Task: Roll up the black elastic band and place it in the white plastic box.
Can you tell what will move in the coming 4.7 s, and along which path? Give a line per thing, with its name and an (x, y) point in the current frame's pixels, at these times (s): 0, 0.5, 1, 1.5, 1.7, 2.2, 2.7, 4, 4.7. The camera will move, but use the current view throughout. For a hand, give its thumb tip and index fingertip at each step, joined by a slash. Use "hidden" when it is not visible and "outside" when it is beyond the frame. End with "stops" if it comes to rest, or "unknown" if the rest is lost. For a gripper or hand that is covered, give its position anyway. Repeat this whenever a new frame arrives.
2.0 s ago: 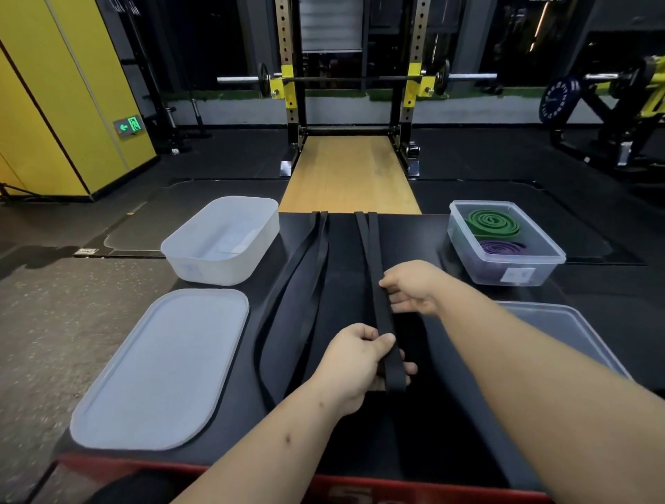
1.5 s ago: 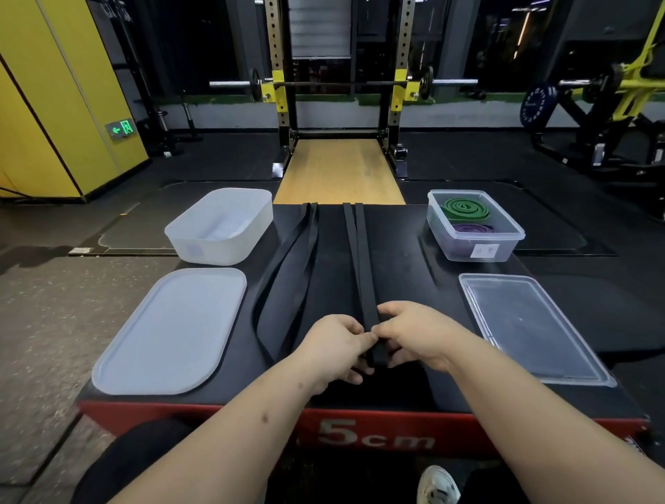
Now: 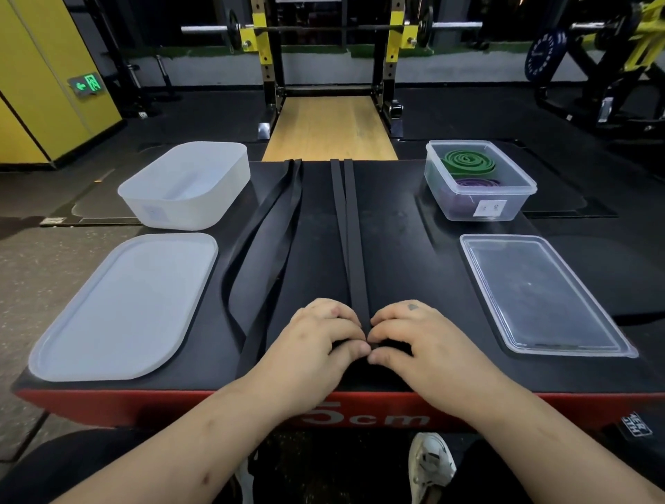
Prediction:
black elastic band: (356, 270) (355, 271) (356, 267) (354, 261) (353, 262) (353, 255) (353, 252) (354, 252) (355, 263)
left hand: (369, 342)/(370, 347) (368, 347)/(367, 341) (370, 351)/(368, 339) (369, 332)/(370, 320) (369, 338)/(369, 320) (367, 327)/(368, 296) (364, 308)/(367, 290) (359, 308)/(361, 280) (363, 340)/(364, 310)
right hand: (365, 354)/(361, 346) (371, 347)/(366, 335) (369, 324)/(368, 334) (367, 339)/(356, 321) (370, 334)/(356, 319) (365, 319)/(353, 303) (367, 317)/(355, 289) (363, 316)/(355, 289) (363, 337)/(355, 313)

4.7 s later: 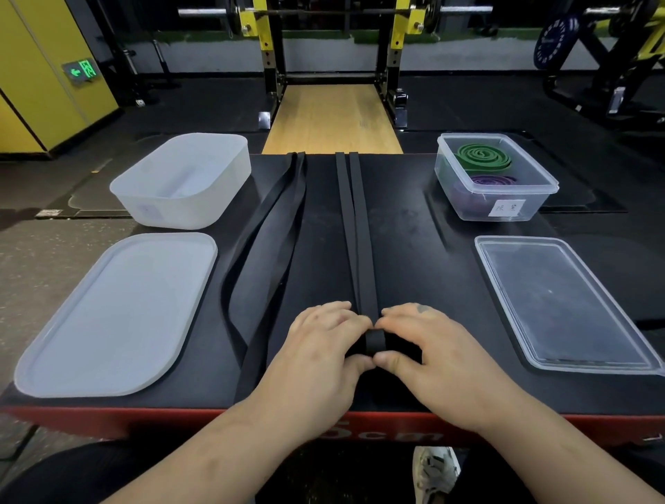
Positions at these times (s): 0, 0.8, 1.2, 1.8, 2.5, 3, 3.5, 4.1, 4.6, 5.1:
black elastic band: (365, 270) (365, 267) (367, 264) (362, 282) (361, 276) (361, 272) (361, 270) (363, 290) (364, 287) (364, 282)
left hand: (373, 355)/(374, 321) (375, 328)/(377, 291) (373, 325)/(374, 288) (374, 363)/(373, 325) (370, 350)/(369, 309) (368, 339)/(368, 298) (368, 335)/(365, 290) (372, 365)/(372, 316) (371, 362)/(371, 312) (371, 351)/(368, 299)
right hand: (373, 351)/(364, 324) (378, 344)/(364, 306) (374, 344)/(366, 297) (375, 373)/(361, 328) (373, 365)/(361, 313) (370, 351)/(359, 307) (368, 346)/(359, 298) (373, 383)/(364, 329) (373, 369)/(362, 319) (370, 356)/(362, 307)

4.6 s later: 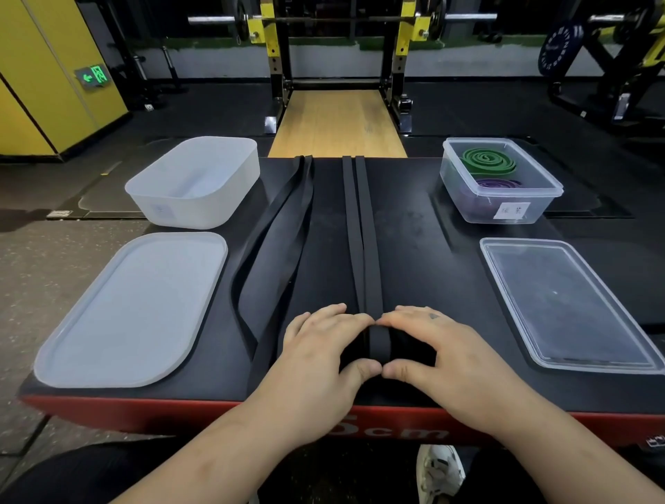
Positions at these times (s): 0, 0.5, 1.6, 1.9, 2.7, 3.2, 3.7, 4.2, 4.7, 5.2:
black elastic band: (373, 285) (373, 280) (363, 290) (371, 289) (363, 292) (359, 290) (363, 286) (369, 294) (369, 287) (369, 280)
left hand: (380, 358)/(380, 310) (380, 347)/(377, 297) (379, 369)/(378, 320) (382, 362)/(379, 316) (381, 363)/(382, 317) (378, 361)/(376, 317) (378, 365)/(379, 327) (383, 363)/(383, 321) (382, 357)/(379, 312) (380, 346)/(378, 293)
right hand: (381, 365)/(370, 317) (379, 352)/(370, 305) (380, 379)/(361, 330) (388, 371)/(369, 330) (362, 263)/(351, 239) (357, 261)/(349, 237) (378, 318)/(362, 284) (383, 394)/(370, 338) (383, 365)/(370, 314) (381, 348)/(373, 316)

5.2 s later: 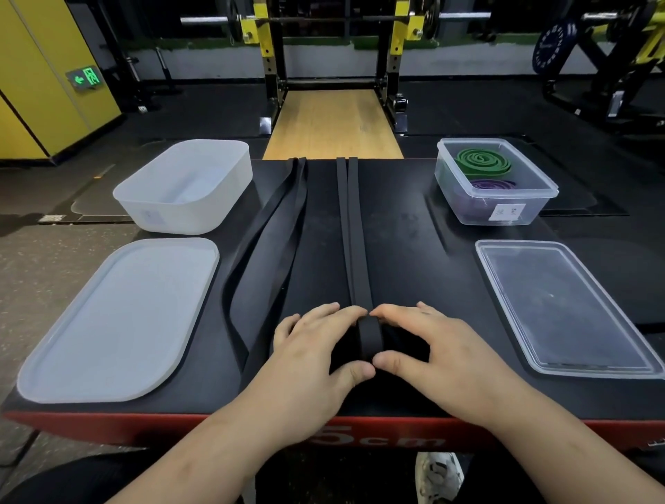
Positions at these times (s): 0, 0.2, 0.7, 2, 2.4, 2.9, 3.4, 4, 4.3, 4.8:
left hand: (374, 355)/(371, 300) (371, 341)/(368, 294) (376, 369)/(370, 312) (369, 339)/(362, 287) (369, 366)/(366, 310) (371, 349)/(368, 290) (371, 345)/(368, 286) (376, 362)/(368, 306) (373, 360)/(372, 294) (374, 358)/(366, 289)
right hand: (375, 357)/(365, 325) (376, 362)/(367, 307) (377, 365)/(361, 323) (369, 355)/(361, 296) (373, 370)/(362, 317) (376, 363)/(367, 295) (372, 359)/(366, 291) (373, 376)/(366, 314) (371, 357)/(361, 307) (373, 356)/(363, 304)

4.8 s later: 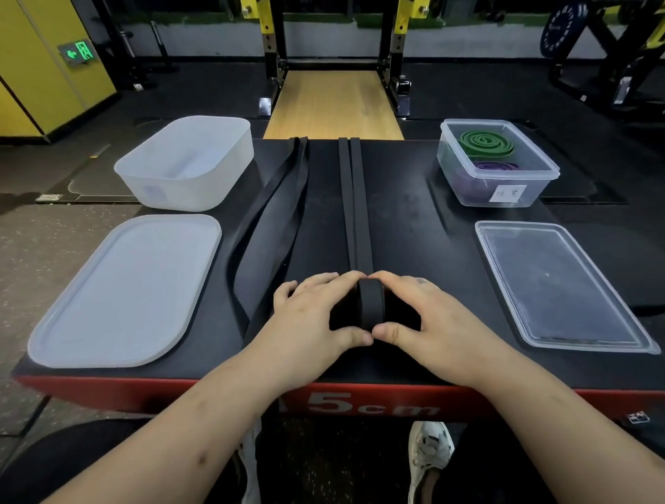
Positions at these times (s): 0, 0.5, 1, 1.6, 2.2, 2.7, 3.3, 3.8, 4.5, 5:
left hand: (374, 329)/(367, 263) (377, 325)/(364, 270) (379, 327)/(368, 263) (376, 321)/(365, 264) (377, 329)/(367, 267) (374, 325)/(367, 257) (377, 337)/(371, 283) (375, 333)/(366, 268) (378, 332)/(366, 263) (382, 317)/(370, 265)
right hand: (373, 328)/(365, 278) (377, 336)/(372, 273) (379, 328)/(371, 270) (374, 317)/(362, 273) (371, 333)/(362, 280) (372, 320)/(363, 273) (379, 346)/(371, 302) (368, 326)/(362, 280) (376, 336)/(370, 282) (374, 340)/(367, 274)

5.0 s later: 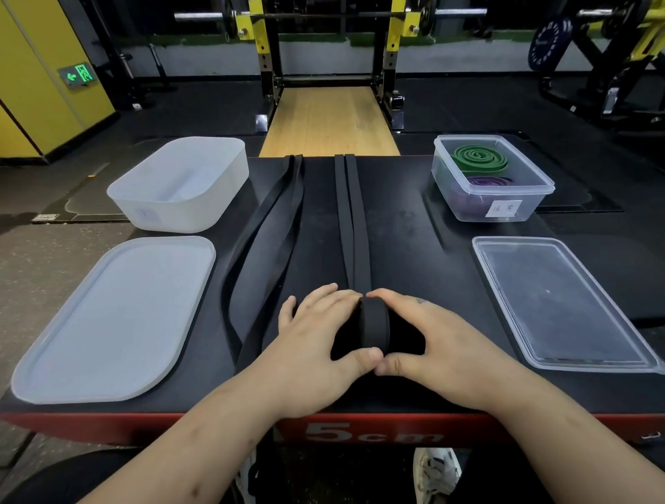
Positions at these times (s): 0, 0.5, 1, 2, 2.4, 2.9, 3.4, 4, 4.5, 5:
black elastic band: (362, 281) (362, 288) (362, 276) (360, 283) (359, 292) stops
left hand: (380, 343)/(367, 287) (376, 367)/(370, 294) (373, 346)/(364, 278) unknown
right hand: (372, 366)/(362, 300) (371, 366)/(361, 303) (371, 348)/(366, 282) (357, 293)/(367, 295) (352, 268)/(347, 237) (354, 236)/(336, 211) (350, 224)/(333, 196) (350, 244)/(343, 229) (383, 400)/(355, 296) (367, 387)/(353, 305)

